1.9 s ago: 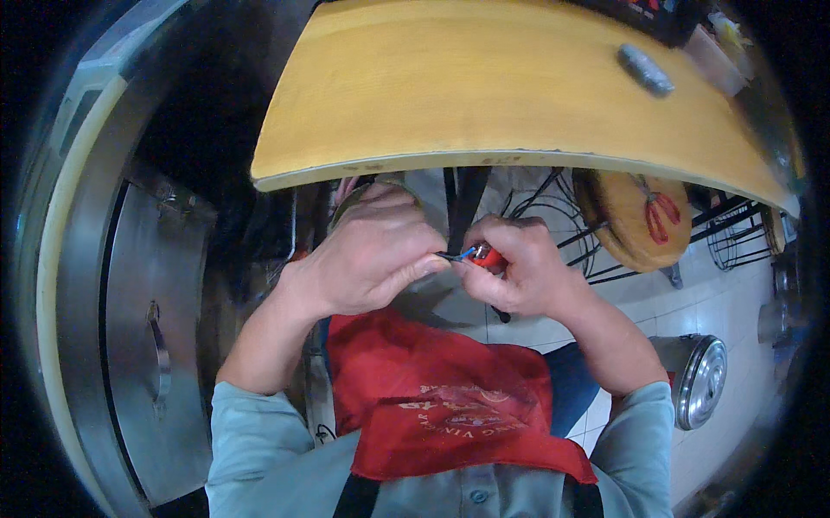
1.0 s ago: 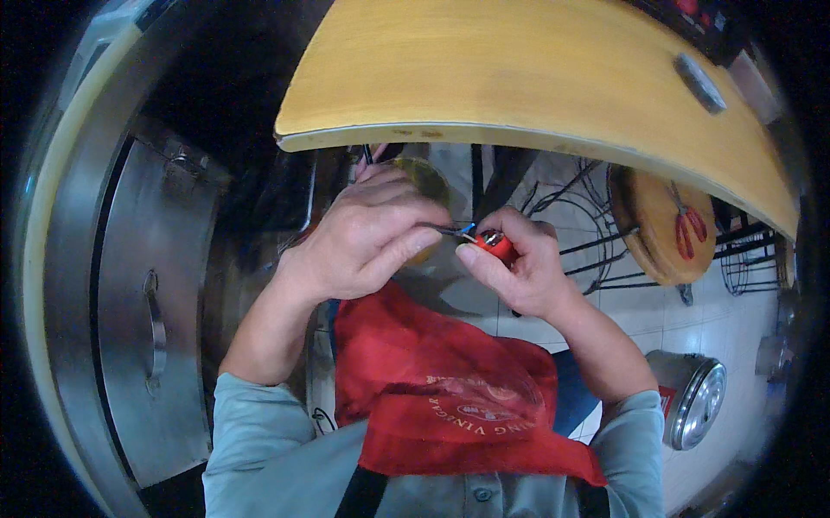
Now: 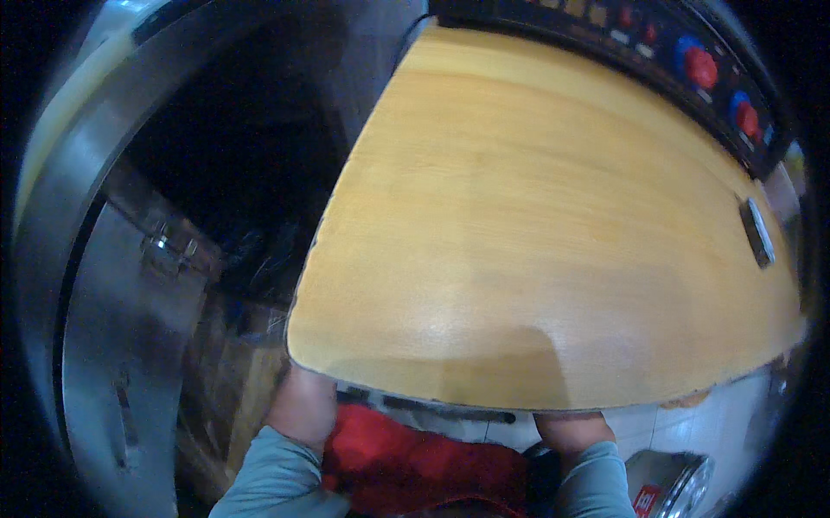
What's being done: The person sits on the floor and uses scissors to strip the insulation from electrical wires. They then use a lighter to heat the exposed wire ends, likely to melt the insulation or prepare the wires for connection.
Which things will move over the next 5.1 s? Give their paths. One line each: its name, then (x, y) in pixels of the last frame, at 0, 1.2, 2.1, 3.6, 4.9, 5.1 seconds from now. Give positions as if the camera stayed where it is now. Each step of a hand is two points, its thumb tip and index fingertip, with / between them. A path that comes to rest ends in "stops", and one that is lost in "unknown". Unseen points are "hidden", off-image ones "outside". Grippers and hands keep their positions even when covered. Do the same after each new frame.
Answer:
left hand: (392, 306)/(396, 274) (445, 328)/(453, 305) (436, 341)/(444, 318) (444, 331)/(453, 305) (437, 335)/(430, 326) (445, 343)/(438, 334)
right hand: (466, 347)/(463, 325) (452, 325)/(445, 306) (441, 337)/(432, 317) (450, 329)/(445, 313) (464, 341)/(458, 323) (464, 325)/(466, 312)

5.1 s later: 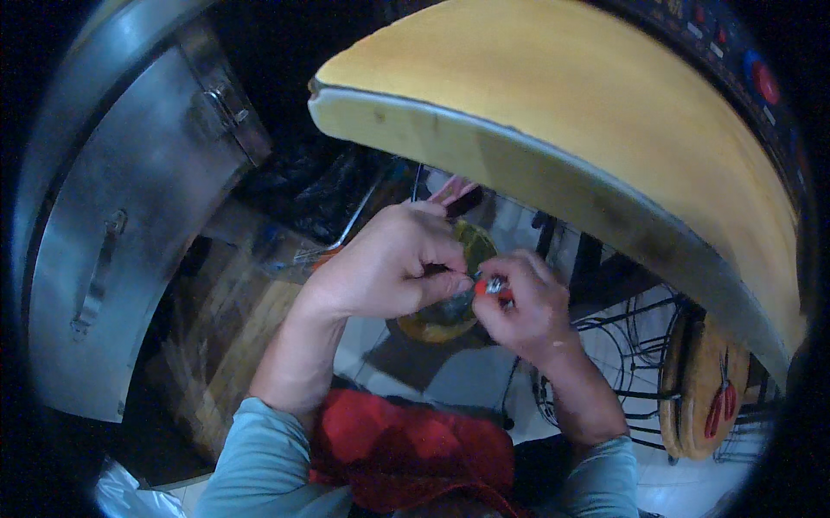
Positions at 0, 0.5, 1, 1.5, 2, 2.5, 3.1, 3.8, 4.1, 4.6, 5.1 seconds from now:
red lighter: (494, 287) (478, 266) (536, 299) (534, 296) (506, 273) (491, 294) hidden hidden hidden hidden hidden
black appliance cable with exposed wires: (469, 277) (462, 282) (465, 284) (471, 282) (458, 296) hidden hidden hidden hidden hidden hidden
left hand: (459, 296)/(453, 283) (452, 292)/(447, 276) (449, 287)/(447, 271) (455, 292)/(447, 275) (451, 301)/(443, 290) (458, 274)/(470, 242) (444, 283)/(453, 249) stops
right hand: (485, 289)/(490, 272) (472, 274)/(477, 263) (488, 294)/(505, 270) (496, 286)/(514, 261) (477, 278)/(483, 261) (469, 291)/(473, 272) (477, 296)/(477, 274) (461, 302)/(467, 275) (461, 302)/(465, 273) (460, 300)/(463, 271) (458, 297)/(459, 268)

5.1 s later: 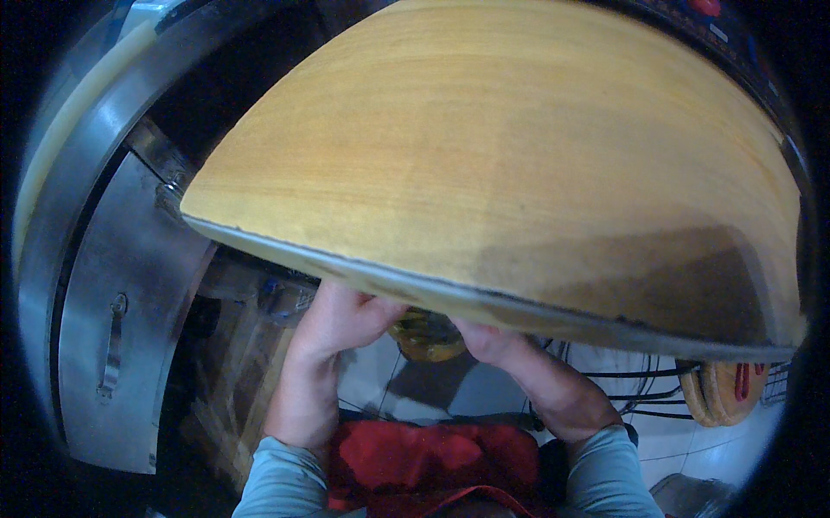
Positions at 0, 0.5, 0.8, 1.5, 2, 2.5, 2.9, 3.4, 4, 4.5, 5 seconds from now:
red lighter: hidden hidden (485, 318) hidden hidden (422, 291) (469, 311) (494, 283) (514, 289) (491, 296) (502, 294)
black appliance cable with exposed wires: hidden hidden hidden hidden hidden (400, 272) (455, 294) (434, 273) (404, 264) (429, 273) (448, 284)
left hand: (414, 293)/(417, 261) (413, 292)/(416, 263) (414, 290)/(417, 260) (401, 296)/(406, 264) (399, 295)/(406, 267) (392, 290)/(392, 279) (440, 302)/(436, 293) (416, 283)/(415, 271) (431, 275)/(434, 257) (435, 287)/(439, 262) (438, 301)/(436, 279)
right hand: (443, 306)/(439, 279) (443, 305)/(438, 278) (437, 299)/(433, 276) (467, 282)/(462, 274) (446, 299)/(449, 274) (412, 297)/(418, 291) (458, 315)/(465, 302) (461, 289)/(457, 281) (482, 283)/(483, 277) (462, 289)/(465, 266) (468, 296)/(465, 281)

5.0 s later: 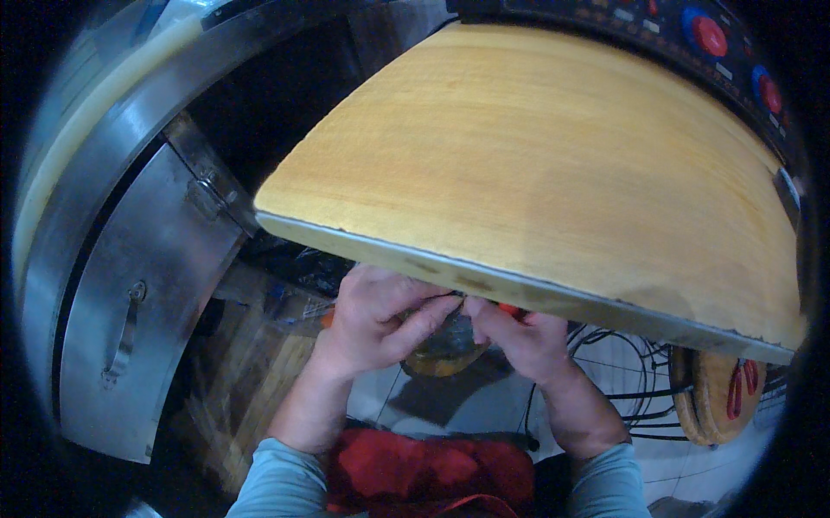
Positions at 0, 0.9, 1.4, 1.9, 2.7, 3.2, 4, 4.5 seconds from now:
red lighter: (508, 310) (508, 326) (499, 336) (520, 316) (535, 316) (528, 317) (483, 337) (498, 310)
black appliance cable with exposed wires: (459, 297) (439, 312) (455, 300) (454, 290) (465, 293) (475, 301) (451, 296) (440, 300)
left hand: (450, 312)/(450, 291) (426, 320)/(432, 307) (442, 309)/(446, 291) (446, 305)/(448, 289) (454, 303)/(458, 282) (464, 306)/(467, 287) (449, 322)/(441, 312) (444, 323)/(439, 326)
right hand: (477, 309)/(474, 295) (464, 324)/(463, 313) (467, 318)/(474, 304) (479, 310)/(484, 301) (496, 307)/(491, 306) (492, 312)/(486, 301) (464, 313)/(470, 302) (458, 321)/(464, 314)

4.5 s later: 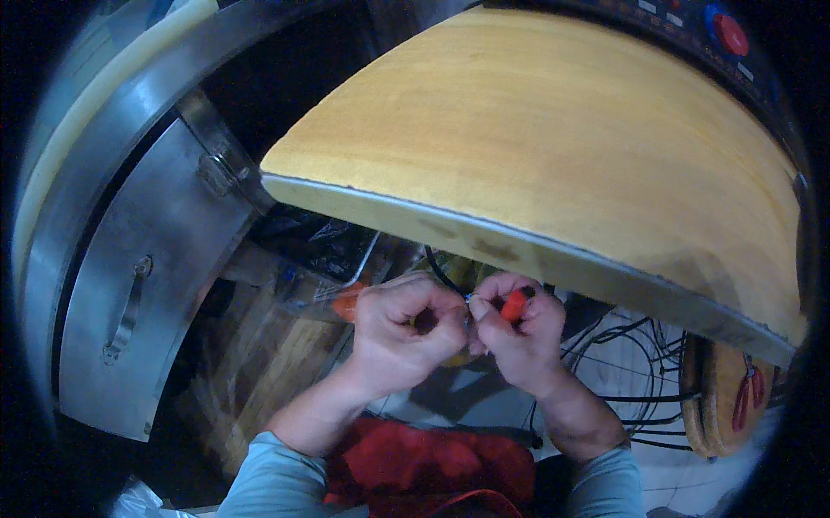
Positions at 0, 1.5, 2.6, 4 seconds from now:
red-handled scissors: (750, 387) (750, 387) (750, 387) (536, 361)
black appliance cable with exposed wires: (458, 291) (466, 288) (499, 293) (483, 281)
left hand: (461, 315)/(456, 318) (453, 296)/(457, 271) (489, 301)/(488, 277) (476, 297)/(474, 281)
right hand: (475, 313)/(481, 307) (482, 303)/(477, 294) (770, 336)/(779, 312) (514, 400)/(534, 331)

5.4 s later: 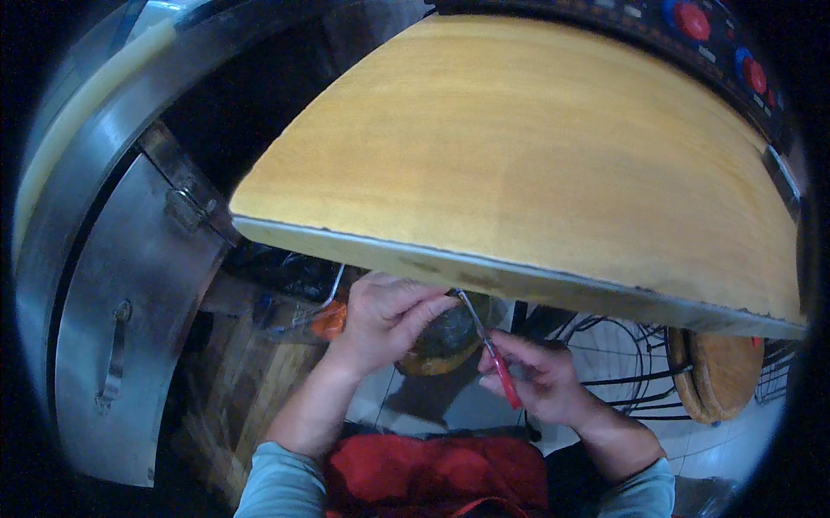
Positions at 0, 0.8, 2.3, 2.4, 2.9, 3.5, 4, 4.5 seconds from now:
red-handled scissors: (492, 351) (512, 358) (501, 367) (513, 357) (648, 465) (719, 416) (755, 380) (755, 380)
black appliance cable with exposed wires: (454, 293) (459, 292) (450, 314) (454, 311) hidden hidden (470, 347) (456, 360)
left hand: (447, 309)/(446, 294) (454, 307)/(453, 294) (450, 317)/(453, 306) (447, 312)/(450, 301) (404, 331)/(398, 306) (449, 402)/(455, 382) (456, 355)/(463, 335) (449, 377)/(456, 355)
right hand: (487, 390)/(487, 336) (494, 386)/(502, 334) (475, 376)/(479, 340) (478, 371)/(480, 335) (646, 443)/(666, 413) (737, 391)/(743, 373) (697, 416)/(703, 399) (542, 467)/(542, 450)

